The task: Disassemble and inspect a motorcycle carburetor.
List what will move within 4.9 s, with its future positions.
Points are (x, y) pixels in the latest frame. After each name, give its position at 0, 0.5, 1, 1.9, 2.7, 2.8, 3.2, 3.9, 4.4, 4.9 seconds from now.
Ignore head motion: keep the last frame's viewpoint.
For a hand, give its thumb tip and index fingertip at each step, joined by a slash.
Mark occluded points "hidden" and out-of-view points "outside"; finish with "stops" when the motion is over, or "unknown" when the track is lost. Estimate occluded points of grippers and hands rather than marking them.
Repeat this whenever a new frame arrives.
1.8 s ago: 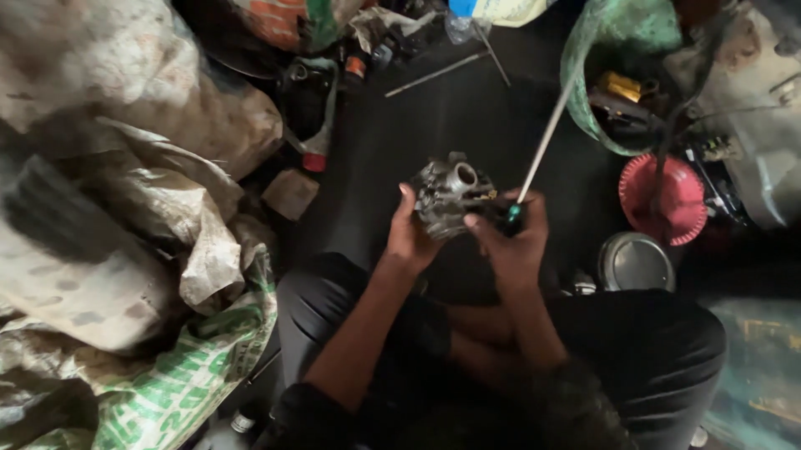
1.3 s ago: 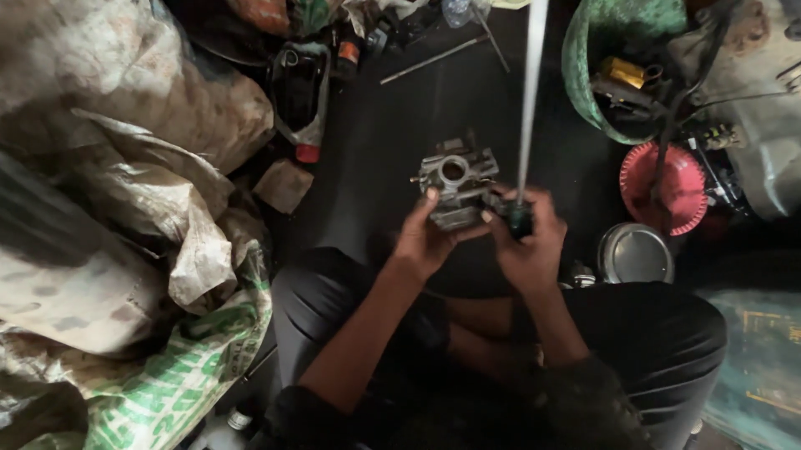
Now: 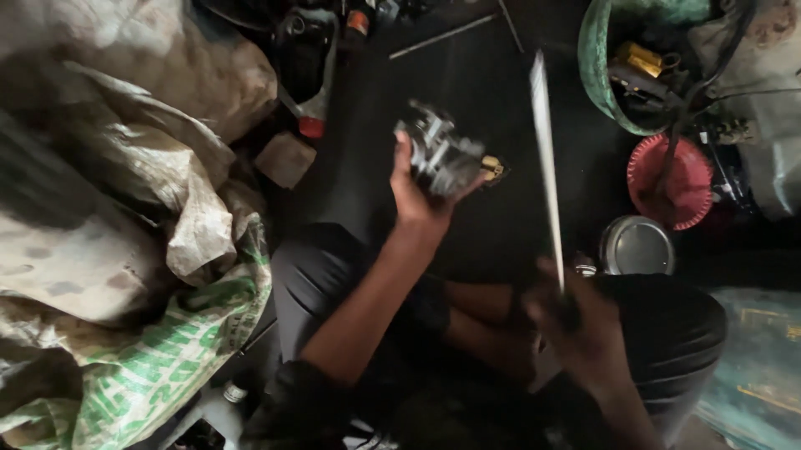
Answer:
metal carburetor: (441, 153) (442, 132) (442, 129) (442, 129) (449, 131) (448, 132) (461, 137) (467, 145) stops
long green-handled screwdriver: (552, 200) (493, 278) (494, 280) (499, 289) (496, 291) (497, 295) (501, 282) (491, 298) (492, 298) (497, 303)
left hand: (396, 137)/(439, 127) (392, 118)/(446, 107) (391, 117)/(447, 103) (390, 117)/(448, 104) (405, 123)/(457, 108) (404, 123)/(454, 108) (423, 127)/(461, 112) (425, 131)/(473, 126) stops
right hand: (533, 307)/(544, 261) (515, 353)/(509, 295) (517, 357)/(513, 300) (533, 340)/(516, 331) (561, 370)/(532, 385) (546, 358)/(514, 337) (528, 357)/(537, 327) (497, 333)/(506, 336) (495, 322)/(503, 324) (495, 316)/(481, 314)

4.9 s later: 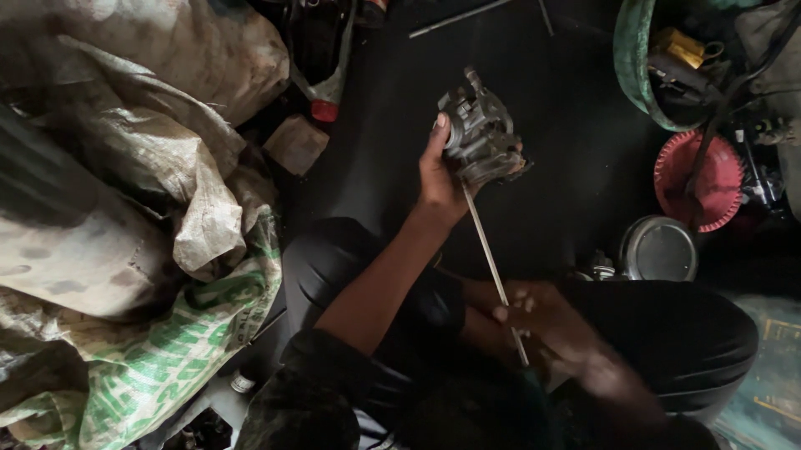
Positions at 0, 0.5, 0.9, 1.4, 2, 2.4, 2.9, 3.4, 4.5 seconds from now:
metal carburetor: (482, 132) (448, 123) stops
long green-handled screwdriver: (503, 297) (507, 324) (520, 290) (522, 285) (521, 282) (517, 295) (523, 287) stops
left hand: (436, 113)/(490, 111) (394, 109)/(455, 97) (394, 109)/(458, 100) (397, 108)/(455, 94) (398, 109)/(455, 98) stops
right hand: (500, 310)/(486, 308) (502, 386)/(503, 332) (529, 360)/(531, 297) (534, 353)/(536, 293) (546, 349)/(526, 325) (578, 375)/(537, 350) (545, 384)/(545, 335) (548, 378)/(548, 325) (540, 380)/(550, 334)

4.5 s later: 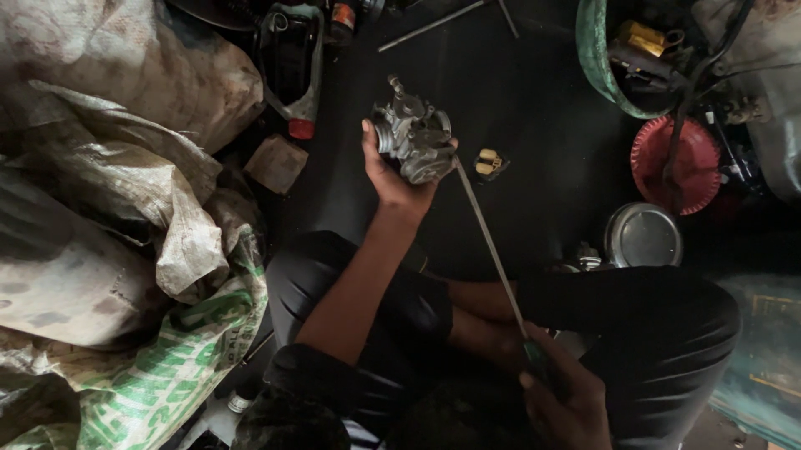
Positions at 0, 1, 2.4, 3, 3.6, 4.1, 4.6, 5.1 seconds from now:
metal carburetor: (414, 136) (413, 136) (439, 149) (446, 152) (450, 157) (459, 161) (466, 166) (462, 156)
long green-handled screwdriver: (506, 283) (509, 281) (499, 303) (496, 315) (511, 316) (511, 327) (521, 323) (487, 316)
left hand: (360, 127)/(420, 112) (359, 125)/(411, 108) (384, 135)/(438, 123) (396, 135)/(448, 128) (401, 138)/(453, 131) (412, 139)/(463, 136) (418, 140)/(470, 138) (420, 141)/(456, 131)
right hand: (529, 376)/(536, 330) (566, 358)/(528, 348) (508, 323)/(499, 340) (497, 313)/(486, 315) (494, 299)/(498, 306) (495, 287)/(491, 296) (498, 277)/(501, 286) (478, 283)/(475, 280)

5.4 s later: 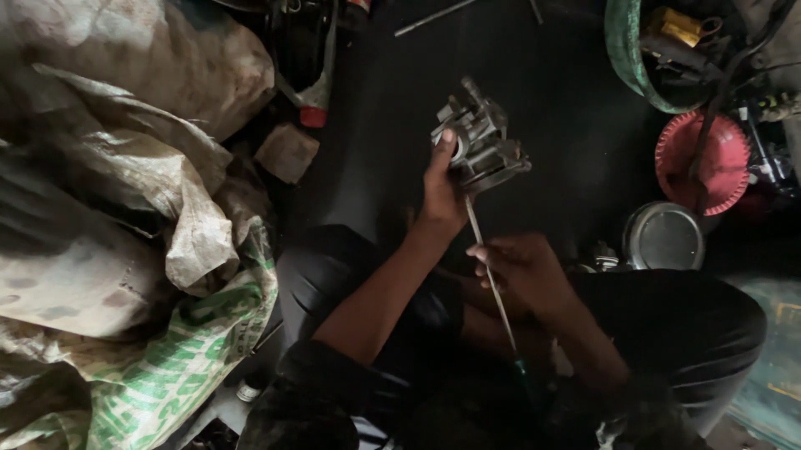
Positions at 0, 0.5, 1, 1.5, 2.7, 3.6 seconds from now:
long green-handled screwdriver: (499, 304) (511, 315) (509, 316) (504, 318) (472, 304) (494, 295)
left hand: (444, 131)/(473, 121) (446, 133)/(474, 119) (446, 132)/(481, 121) (447, 133)/(486, 123) (459, 132)/(493, 123) (439, 129)/(481, 118)
right hand: (481, 252)/(472, 254) (485, 248)/(476, 253) (485, 249)/(475, 254) (483, 253)/(476, 262) (477, 329)/(468, 327) (502, 322)/(492, 330)

